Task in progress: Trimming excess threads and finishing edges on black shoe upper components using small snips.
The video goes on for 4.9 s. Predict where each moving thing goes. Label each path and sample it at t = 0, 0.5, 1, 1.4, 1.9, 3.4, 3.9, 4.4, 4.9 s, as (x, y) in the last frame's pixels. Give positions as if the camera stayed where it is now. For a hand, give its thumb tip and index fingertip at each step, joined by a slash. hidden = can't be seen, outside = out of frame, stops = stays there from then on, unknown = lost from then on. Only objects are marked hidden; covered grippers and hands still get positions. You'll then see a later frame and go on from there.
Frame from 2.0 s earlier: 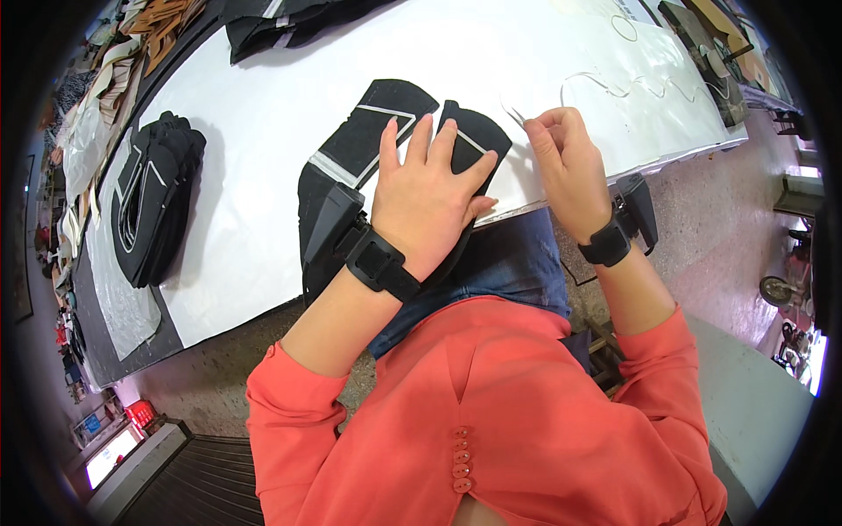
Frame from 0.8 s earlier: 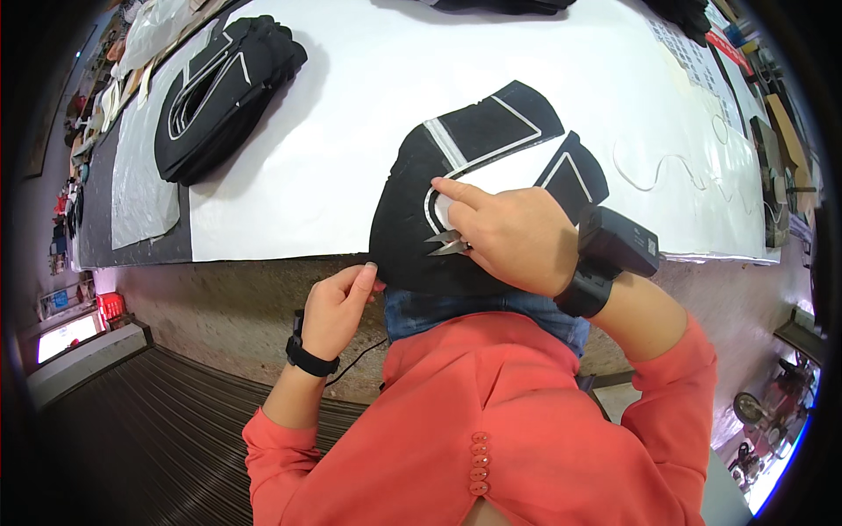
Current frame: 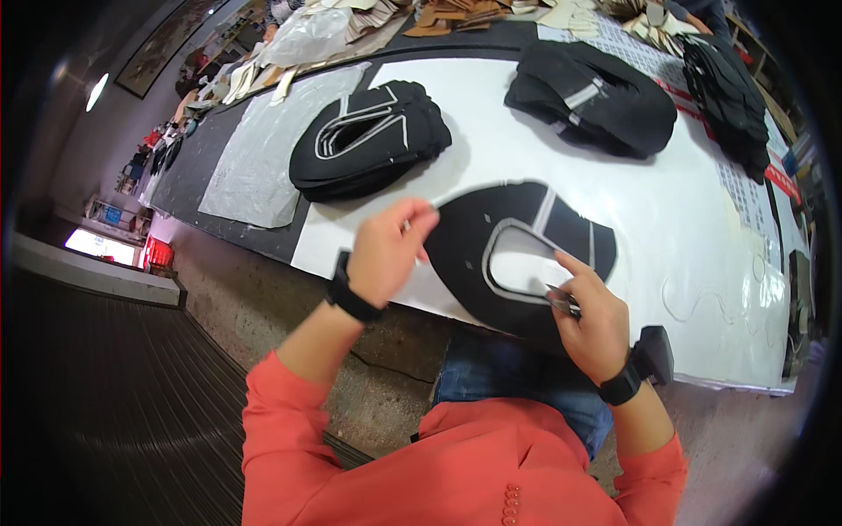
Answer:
black shoe upper: (484, 243) (360, 144) (346, 127) (370, 141) (367, 137) (356, 133) stops
small metal thread snips: (563, 300) (579, 288) (587, 276) (597, 285) (597, 285) (618, 280) stops
left hand: (430, 215)/(430, 215) (264, 133)/(256, 132) (420, 177)/(405, 131) (321, 144)/(309, 135) (310, 139)/(296, 144) (580, 374)/(579, 367) (620, 384)/(612, 385) (597, 361)/(593, 356) (552, 225)/(549, 222)
right hand: (555, 303)/(564, 297) (574, 290)/(580, 280) (584, 281)/(595, 279) (591, 287)/(600, 284) (588, 286)/(598, 284) (535, 355)/(532, 285) (535, 353)/(527, 286) (538, 365)/(528, 273) (626, 262)/(631, 217)

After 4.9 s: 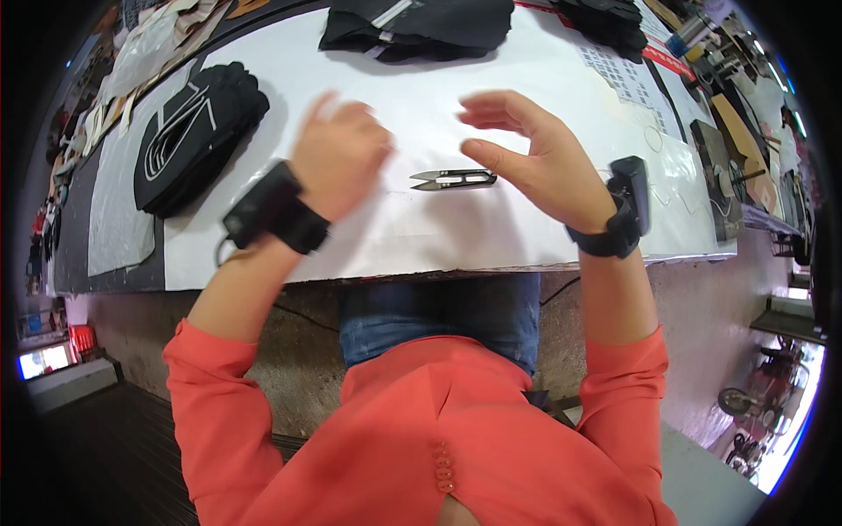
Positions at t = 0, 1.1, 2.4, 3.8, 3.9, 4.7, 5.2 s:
black shoe upper: (418, 16) (435, 7) (447, 227) (458, 259) stops
small metal thread snips: (455, 179) (526, 178) (559, 193) (352, 147) (362, 151) (377, 153) (386, 154)
thin white tape strip: (678, 197) (678, 197) (678, 197) (310, 190) (323, 196) (389, 211) (338, 195)
left hand: (382, 150)/(378, 149) (401, 39)/(426, 18) (390, 291)/(397, 274) (376, 273)/(360, 238) (366, 267)/(348, 233) (367, 246)/(364, 248) (370, 256)/(363, 240)
right hand: (465, 159)/(463, 111) (531, 194)/(529, 182) (557, 207)/(562, 195) (351, 180)/(365, 179) (364, 186)/(380, 184) (403, 126)/(407, 110) (377, 173)/(380, 172)

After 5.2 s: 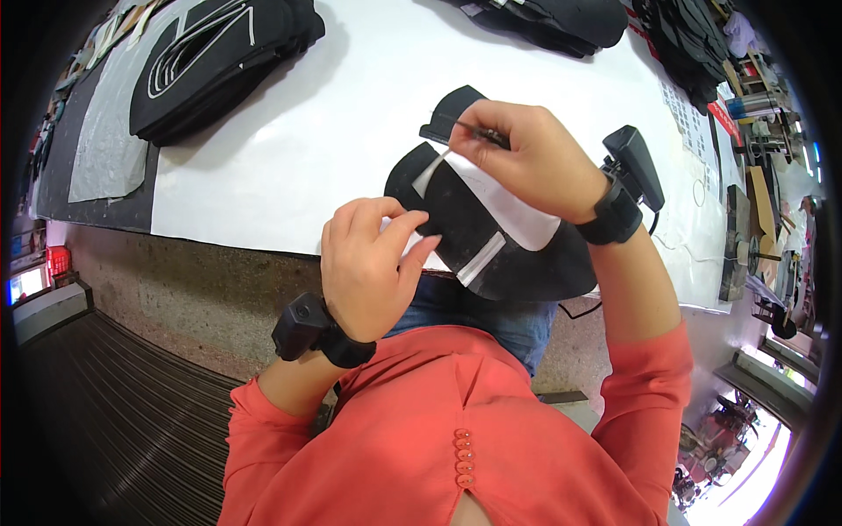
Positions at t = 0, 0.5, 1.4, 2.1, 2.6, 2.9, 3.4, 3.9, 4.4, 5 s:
black shoe upper: (517, 263) (515, 263) (514, 263) (511, 264) (509, 270) (504, 272) (507, 267) (540, 242) (548, 225) (553, 217)
small metal thread snips: (484, 133) (449, 157) (450, 141) (464, 149) (501, 266) (491, 262) (476, 272) (514, 267) (537, 241) (537, 226)
thin white tape strip: (432, 171) (429, 203) (430, 191) (449, 160) (469, 192) (468, 193) (472, 194) (471, 217) (511, 238) (508, 232)
left hand: (421, 238)/(419, 219) (412, 254)/(399, 216) (412, 251)/(421, 216) (422, 213)/(435, 197) (422, 208)/(435, 193) (421, 208)/(433, 194) (413, 206)/(445, 169) (408, 250)/(420, 204) (476, 274)/(492, 243) (477, 273)/(491, 243)
right hand: (460, 149)/(460, 148) (451, 179)/(450, 170) (445, 166)/(452, 158) (470, 159)/(474, 143) (510, 255)/(495, 224) (511, 259)/(490, 224) (463, 299)/(484, 228) (499, 286)/(503, 232) (526, 248)/(534, 248) (530, 234)/(537, 235)

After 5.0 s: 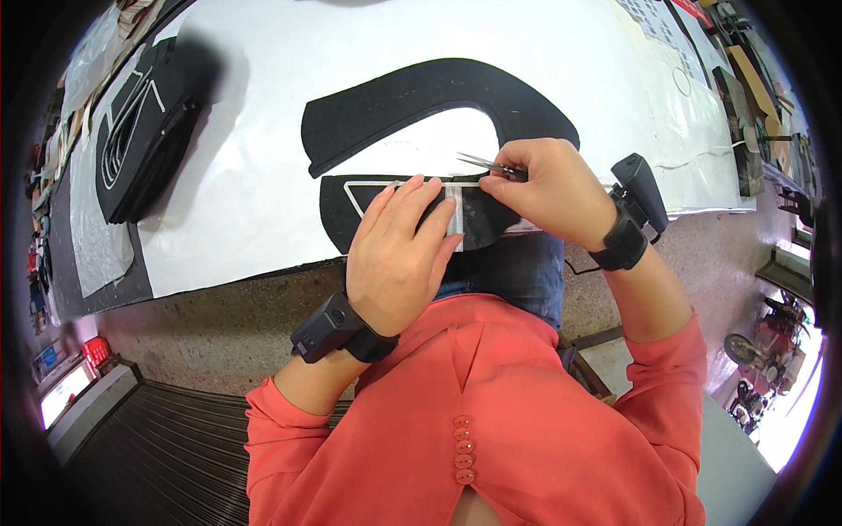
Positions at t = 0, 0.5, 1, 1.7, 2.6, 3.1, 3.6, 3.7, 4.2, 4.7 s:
black shoe upper: (510, 151) (510, 147) (512, 137) (510, 133) (511, 168) (508, 169) (498, 211) (499, 213) stops
small metal thread snips: (497, 167) (504, 169) (507, 157) (511, 149) (504, 153) (499, 152) (494, 165) (502, 165) (506, 147) (510, 138)
thin white tape strip: (460, 184) (477, 183) (483, 178) (495, 173) (491, 186) (490, 181) (482, 192) (487, 193) (491, 185) (497, 178)
left hand: (447, 237)/(450, 202) (465, 230)/(475, 206) (472, 229)/(482, 206) (477, 221)/(497, 203) (473, 228)/(492, 212) (478, 225)/(495, 207) (455, 233)/(478, 217) (452, 236)/(475, 221) (466, 236)/(483, 219) (473, 231)/(490, 212)
right hand: (490, 178)/(503, 177) (499, 184)/(505, 182) (503, 171)/(512, 167) (515, 164)/(517, 153) (508, 170)/(512, 158) (507, 166)/(511, 152) (499, 184)/(508, 172) (507, 188)/(512, 179) (510, 169)/(516, 160) (511, 164)/(522, 152)

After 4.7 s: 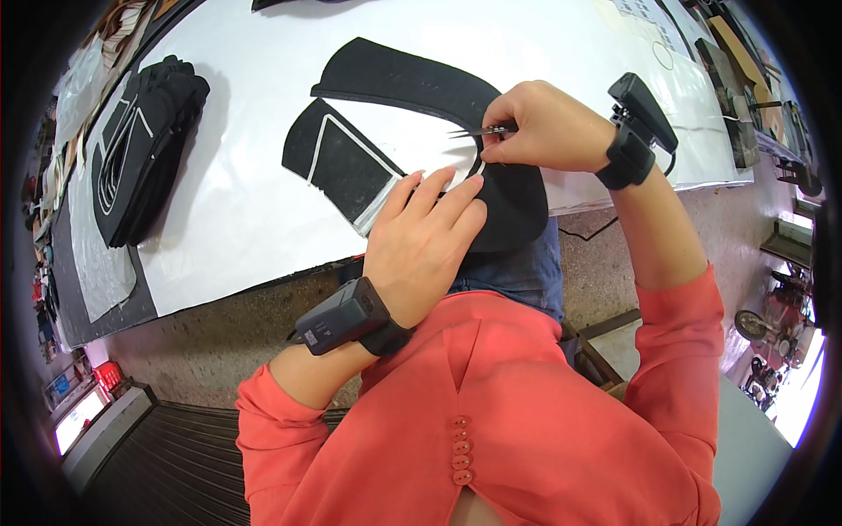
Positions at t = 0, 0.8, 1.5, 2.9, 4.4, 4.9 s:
black shoe upper: (489, 204) (454, 215) (441, 214) (392, 213) (387, 211) (361, 211)
small metal thread snips: (489, 130) (477, 155) (477, 159) (466, 158) (476, 135) (474, 161)
thin white tape strip: (479, 171) (472, 180) (472, 182) (461, 191) (471, 173) (463, 192)
left hand: (459, 226)/(474, 206) (449, 230)/(469, 210) (447, 233)/(469, 212) (442, 243)/(455, 227) (453, 233)/(470, 215) (437, 247)/(458, 224)
right hand: (491, 156)/(503, 143) (486, 173)/(490, 160) (489, 171)/(491, 161) (478, 177)/(484, 162) (479, 158)/(486, 144) (478, 180)/(485, 169)

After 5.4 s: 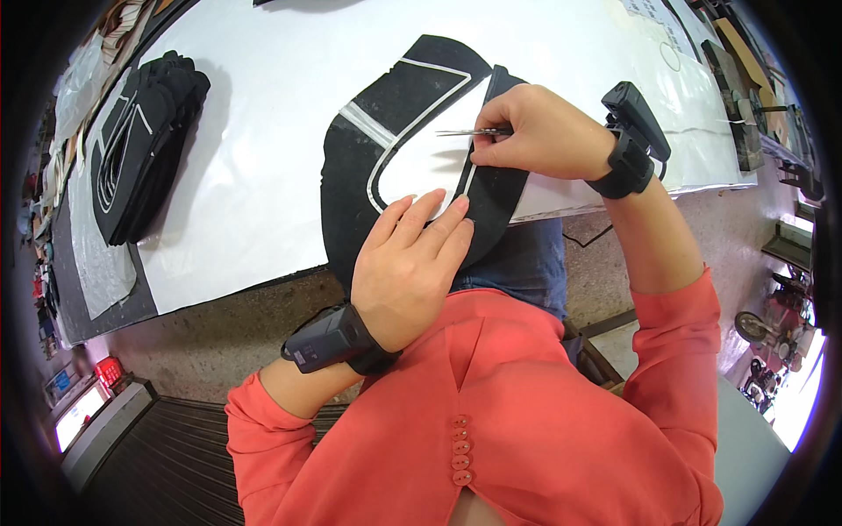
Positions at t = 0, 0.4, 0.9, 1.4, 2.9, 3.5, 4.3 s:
black shoe upper: (363, 213) (352, 214) (350, 216) (350, 216) (351, 217) (345, 205) (354, 200)
small metal thread snips: (482, 131) (472, 150) (491, 126) (488, 127) (520, 85) (556, 142) (565, 163)
thin white tape strip: (470, 180) (461, 193) (465, 178) (470, 175) (497, 127) (517, 117) (547, 137)
left hand: (436, 248)/(464, 221) (438, 255)/(462, 225) (443, 265)/(463, 218) (450, 240)/(471, 210) (482, 188)/(494, 173) (483, 155)/(493, 140) (472, 156)/(510, 122)
right hand: (481, 155)/(487, 143) (479, 170)/(484, 164) (483, 153)/(492, 143) (486, 149)/(497, 142) (512, 105)/(516, 99) (559, 136)/(546, 121) (548, 172)/(579, 169)

